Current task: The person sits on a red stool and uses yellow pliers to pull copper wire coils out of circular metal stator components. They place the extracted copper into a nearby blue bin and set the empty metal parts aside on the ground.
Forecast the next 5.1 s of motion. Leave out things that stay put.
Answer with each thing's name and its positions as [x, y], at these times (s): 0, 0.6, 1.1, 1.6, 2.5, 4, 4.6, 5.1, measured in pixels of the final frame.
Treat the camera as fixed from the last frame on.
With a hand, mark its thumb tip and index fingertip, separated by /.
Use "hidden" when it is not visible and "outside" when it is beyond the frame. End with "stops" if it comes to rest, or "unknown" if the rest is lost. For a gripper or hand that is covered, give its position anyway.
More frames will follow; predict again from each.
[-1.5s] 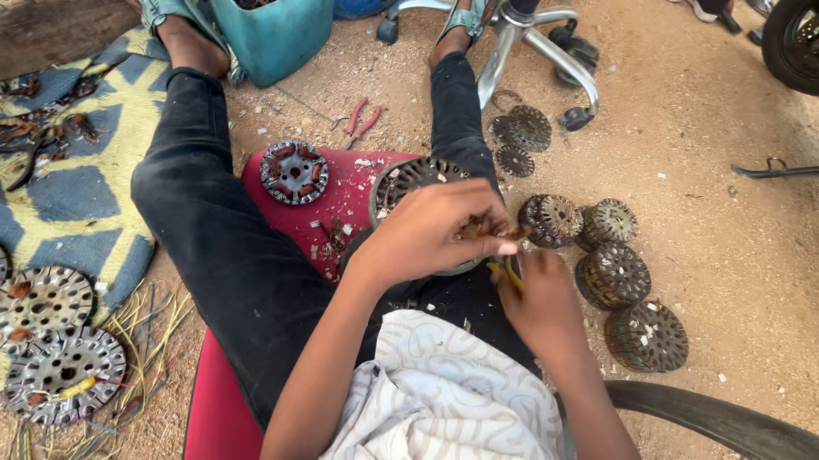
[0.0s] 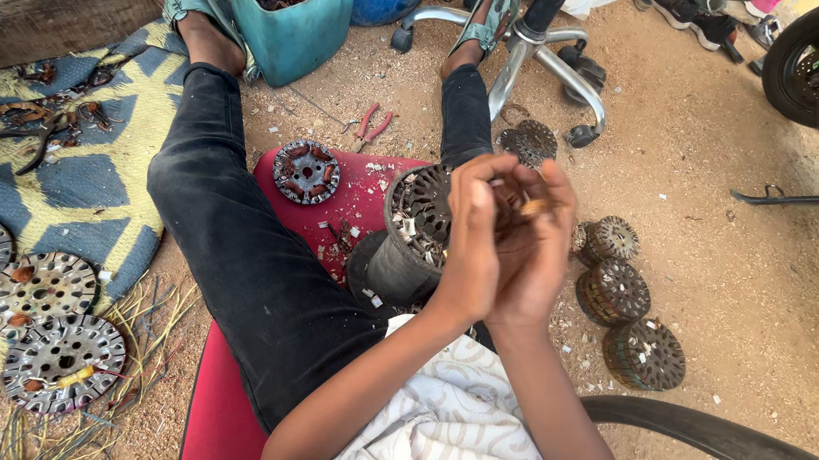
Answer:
bunch of copper wire coils: [514, 204] [502, 214] [533, 218] [535, 222] [519, 222] [582, 191] hidden hidden
left hand: [468, 185]/[512, 164] [494, 209]/[490, 191] [504, 243]/[518, 204] [498, 238]/[509, 213] [426, 157]/[415, 107] [246, 151]/[304, 148] [252, 139]/[300, 144] [295, 126]/[331, 139]
right hand: [543, 213]/[546, 173] [544, 213]/[514, 185] [578, 215]/[528, 180] [583, 219]/[532, 186] [573, 212]/[534, 196] [634, 167]/[620, 155] unknown

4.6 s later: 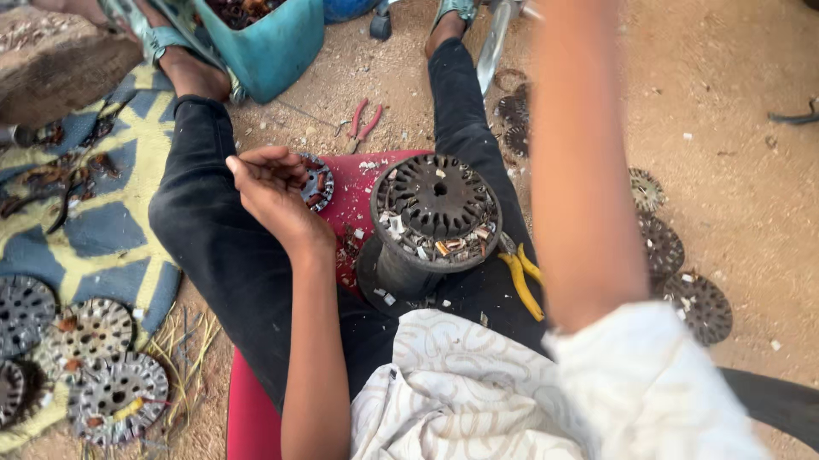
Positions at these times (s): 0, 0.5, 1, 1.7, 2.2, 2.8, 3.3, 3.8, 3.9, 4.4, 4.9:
dark bare slotted stator: [439, 194] [439, 194] [435, 186] [570, 156] [582, 232] [570, 179] stops
stator with dark copper coils: [311, 183] [311, 183] [311, 183] [311, 183] [311, 183] [311, 183] [300, 181] [310, 206] [314, 214] [315, 218] [387, 108]
left hand: [226, 162]/[277, 157] [268, 140]/[308, 145] [353, 136]/[369, 143] [371, 152]/[368, 158] [362, 154]/[365, 162] [320, 138]/[329, 151] [315, 130]/[286, 125] [318, 157]/[301, 166] [330, 171]/[312, 180] [330, 177]/[311, 187] [384, 113]/[363, 97]

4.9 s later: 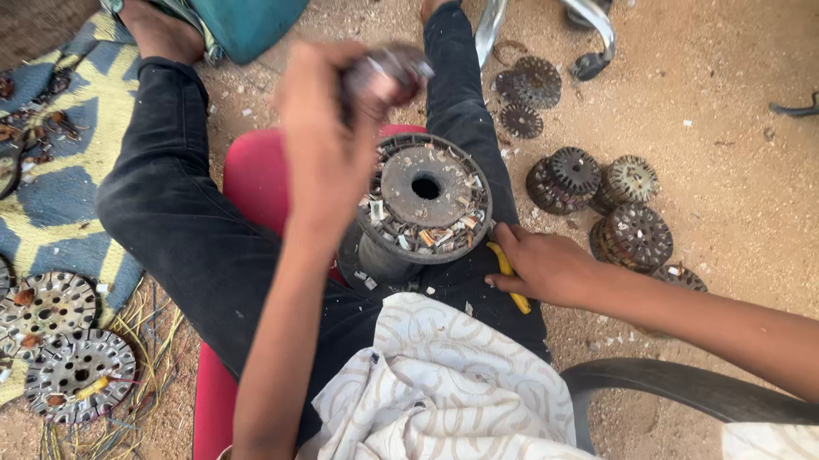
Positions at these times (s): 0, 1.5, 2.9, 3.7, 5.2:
yellow-handled pliers: [504, 264] [534, 224] [503, 193] [496, 194] [499, 155]
stator with dark copper coils: [384, 79] [435, 176] [436, 187] stops
left hand: [381, 86]/[357, 65] [454, 180]/[432, 168] [467, 181]/[459, 130] [470, 200]/[473, 125] [464, 190]/[451, 128]
right hand: [491, 284]/[507, 239] [532, 242]/[522, 239] [501, 230]/[501, 172] [508, 185]/[490, 193] [513, 175]/[508, 128]

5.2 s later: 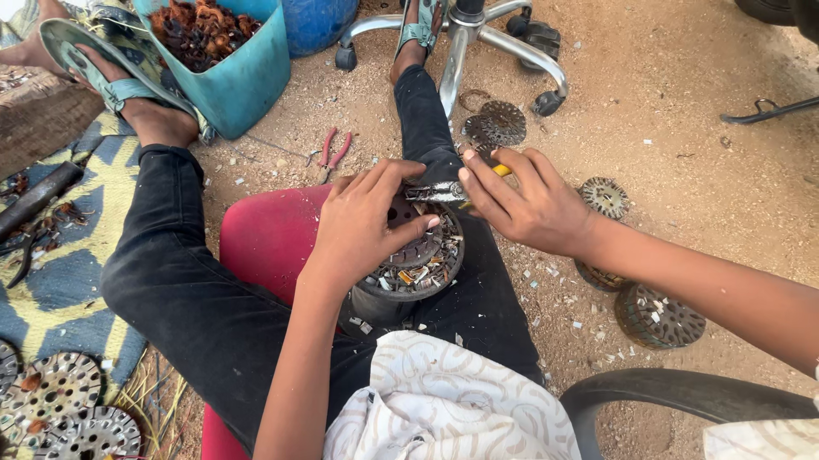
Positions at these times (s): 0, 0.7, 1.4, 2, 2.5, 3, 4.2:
yellow-handled pliers: [463, 189] [485, 205] [585, 156] [587, 208] [544, 203] [525, 249] [470, 230]
small copper coil piece: hidden hidden [534, 136] [491, 215] hidden hidden hidden
left hand: [436, 224]/[417, 172] [437, 224]/[411, 162] [432, 212]/[414, 179] [405, 272]/[385, 170] [447, 260]/[375, 183] [431, 242]/[399, 169] [399, 175]/[403, 184]
right hand: [480, 205]/[466, 166] [481, 212]/[476, 220] [583, 163]/[596, 153] [578, 216]/[590, 214] [554, 205]/[536, 183] [542, 258]/[520, 236] [472, 254]/[479, 242]

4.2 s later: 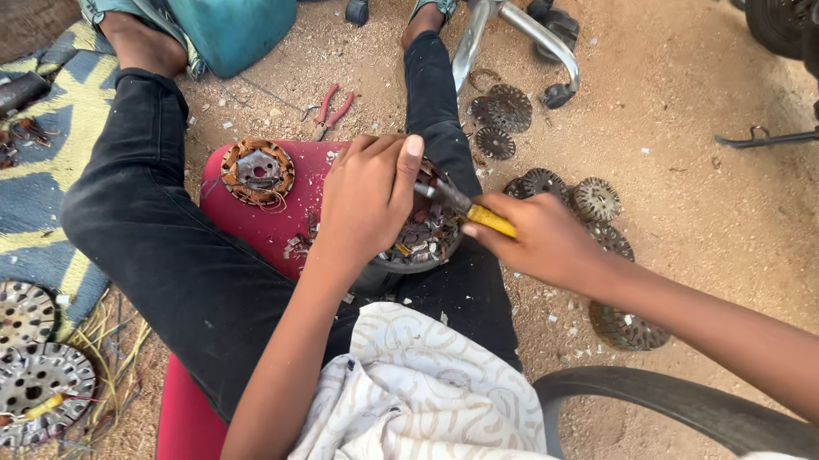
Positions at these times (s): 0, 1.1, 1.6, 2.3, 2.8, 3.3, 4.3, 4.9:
yellow-handled pliers: [471, 211] [501, 244] [468, 238] [452, 234] [465, 236] [469, 184] [499, 228] [471, 236]
stator with dark copper coils: [416, 192] [407, 194] [408, 198] [410, 200] [413, 203] [402, 191] [399, 190] [395, 189]
left hand: [413, 142]/[412, 153] [391, 101]/[380, 110] [420, 136]/[412, 133] [418, 136]/[406, 136] [407, 137]/[398, 138] [379, 120]/[368, 127] [397, 129]/[367, 149] [390, 129]/[361, 151]
right hand: [470, 236]/[477, 225] [503, 264]/[508, 257] [451, 264]/[479, 258] [437, 258]/[461, 259] [454, 257]/[463, 261] [482, 212]/[475, 196] [517, 247]/[510, 221] [464, 252]/[480, 259]

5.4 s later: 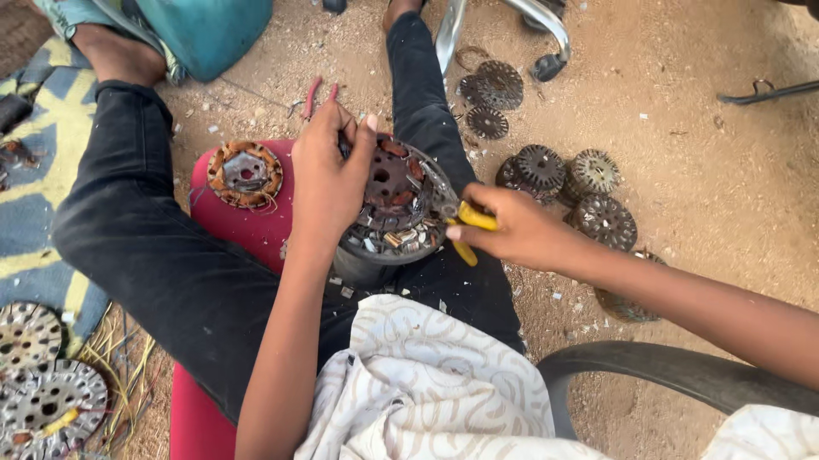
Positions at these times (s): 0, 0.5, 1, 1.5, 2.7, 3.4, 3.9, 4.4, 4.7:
yellow-handled pliers: [462, 218] [464, 212] [469, 210] [475, 193] [484, 184] [505, 153] [472, 172] [469, 184] [479, 165]
stator with dark copper coils: [388, 180] [385, 179] [378, 176] [381, 172] [378, 174] [365, 173] [365, 173] [365, 173] [382, 171]
dark copper wire clump: hidden hidden hidden hidden hidden [463, 91] [409, 114] [302, 96] hidden
left hand: [371, 119]/[343, 141] [380, 128]/[369, 122] [385, 132]/[380, 123] [380, 136]/[377, 123] [456, 187]/[446, 154] [472, 190]/[440, 81] [452, 94]/[430, 86] [343, 68]/[334, 81] [365, 141]/[331, 148]
right hand: [446, 236]/[468, 222] [451, 239]/[465, 237] [453, 219]/[468, 239] [457, 207]/[468, 222] [487, 219]/[486, 168] [506, 155]/[496, 162] [469, 195]/[462, 188] [480, 203]/[477, 191] [487, 178]/[483, 167]

